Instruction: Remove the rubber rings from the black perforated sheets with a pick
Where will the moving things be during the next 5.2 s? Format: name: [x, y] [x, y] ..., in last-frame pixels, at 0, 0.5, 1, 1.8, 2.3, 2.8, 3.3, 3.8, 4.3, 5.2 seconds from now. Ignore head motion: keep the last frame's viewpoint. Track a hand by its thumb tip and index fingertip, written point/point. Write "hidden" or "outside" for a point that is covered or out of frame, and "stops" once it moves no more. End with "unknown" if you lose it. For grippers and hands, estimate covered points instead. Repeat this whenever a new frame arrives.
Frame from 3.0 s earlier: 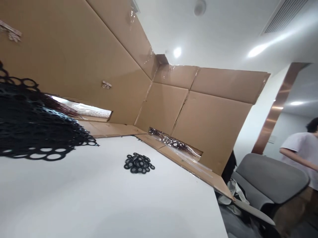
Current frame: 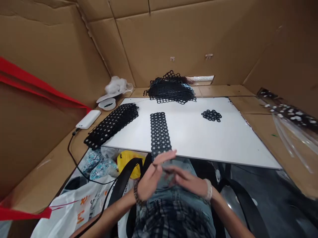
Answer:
black perforated rubber sheet: [160, 134] [160, 134] [160, 134] [160, 134] [154, 145] [171, 151] [173, 139] [171, 138] [141, 146] [163, 141]
flat metal pick: [170, 177] [158, 127] [188, 146] [159, 163] [158, 154] [196, 168] [193, 171] [188, 158] [161, 146] [172, 128]
left hand: [166, 168]/[178, 158] [156, 122]/[166, 116] [172, 138]/[176, 136] [140, 127]/[137, 138] [126, 116]/[153, 118] [125, 115]/[143, 109] [143, 112]/[139, 105] [140, 108]/[146, 108] [130, 110]/[141, 112] [153, 117]/[152, 109]
right hand: [173, 180]/[163, 171] [164, 122]/[160, 132] [185, 144]/[184, 145] [156, 164]/[150, 151] [150, 157]/[142, 147] [182, 155]/[184, 147] [183, 152]/[184, 147] [173, 159]/[174, 151] [150, 153]/[150, 141] [168, 125]/[172, 114]

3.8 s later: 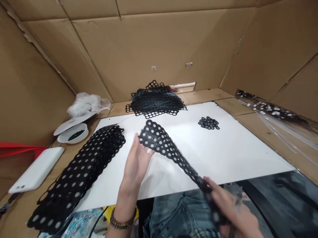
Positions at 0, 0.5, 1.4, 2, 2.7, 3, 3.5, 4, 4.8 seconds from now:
black perforated rubber sheet: [177, 159] [141, 181] [168, 165] [165, 171] [164, 171] [167, 172] [165, 173] [165, 172] [169, 174]
flat metal pick: [238, 205] [192, 197] [204, 163] [169, 158] [167, 165] [174, 168] [186, 157] [176, 164] [187, 141]
left hand: [137, 134]/[144, 131] [120, 142]/[138, 139] [160, 146]/[154, 132] [158, 142]/[154, 135] [157, 146]/[154, 134] [162, 151]/[158, 136] [160, 144]/[160, 137] [160, 143]/[158, 132] [167, 149]/[171, 143]
right hand: [213, 212]/[206, 192] [179, 221]/[170, 190] [197, 161]/[190, 137] [156, 148]/[159, 152] [162, 151]/[157, 156] [163, 152]/[160, 152] [172, 148]/[168, 150] [167, 149]/[163, 154] [177, 136]/[174, 138]

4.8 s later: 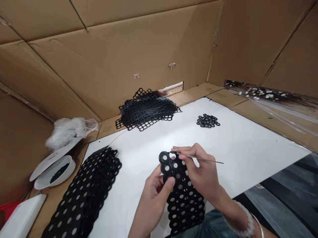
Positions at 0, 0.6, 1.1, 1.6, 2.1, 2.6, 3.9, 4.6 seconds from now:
flat metal pick: [198, 157] [188, 193] [201, 165] [199, 186] [195, 182] [202, 165] [206, 179] [200, 167]
left hand: [175, 173]/[177, 160] [170, 169]/[174, 161] [176, 170]/[170, 157] [169, 167]/[169, 155] [174, 169]/[172, 154] [174, 171]/[171, 158] [173, 170]/[167, 155] [178, 170]/[171, 151]
right hand: [183, 153]/[181, 158] [174, 174]/[172, 185] [184, 160]/[181, 163] [180, 170]/[181, 179] [179, 168]/[177, 176] [184, 160]/[182, 164] [186, 173]/[186, 179] [187, 159]/[183, 165]

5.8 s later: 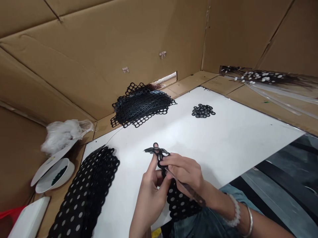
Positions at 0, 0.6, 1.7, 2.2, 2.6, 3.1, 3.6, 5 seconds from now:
flat metal pick: [185, 186] [191, 169] [200, 188] [182, 192] [198, 166] [194, 179] [201, 149] [189, 174]
left hand: [171, 170]/[156, 151] [162, 169]/[151, 150] [169, 171]/[149, 149] [170, 171]/[147, 148] [164, 168]/[143, 147] [163, 168]/[139, 148] [165, 164]/[153, 156] [169, 169]/[162, 150]
right hand: [169, 172]/[164, 179] [175, 167]/[173, 175] [177, 182]/[173, 188] [169, 171]/[165, 178] [179, 163]/[175, 167] [177, 165]/[171, 175] [184, 146]/[178, 153] [174, 163]/[169, 170]

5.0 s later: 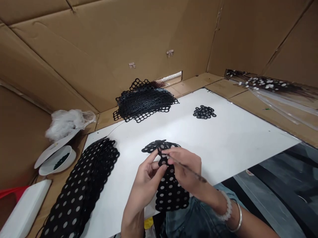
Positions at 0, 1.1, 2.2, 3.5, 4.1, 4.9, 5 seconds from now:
black perforated rubber sheet: [170, 175] [165, 164] [164, 160] [164, 162] [175, 169] [169, 157] [170, 153]
flat metal pick: [186, 167] [188, 180] [192, 169] [186, 193] [204, 156] [189, 194] [189, 195]
left hand: [167, 162]/[162, 144] [164, 161]/[161, 150] [166, 158]/[155, 138] [165, 171]/[162, 148] [170, 166]/[171, 156] [172, 170]/[167, 147] [172, 174]/[172, 153]
right hand: [173, 156]/[167, 162] [172, 162]/[167, 163] [175, 162]/[174, 168] [168, 172]/[170, 182] [181, 152]/[180, 160] [174, 166]/[172, 176] [173, 169]/[174, 180]

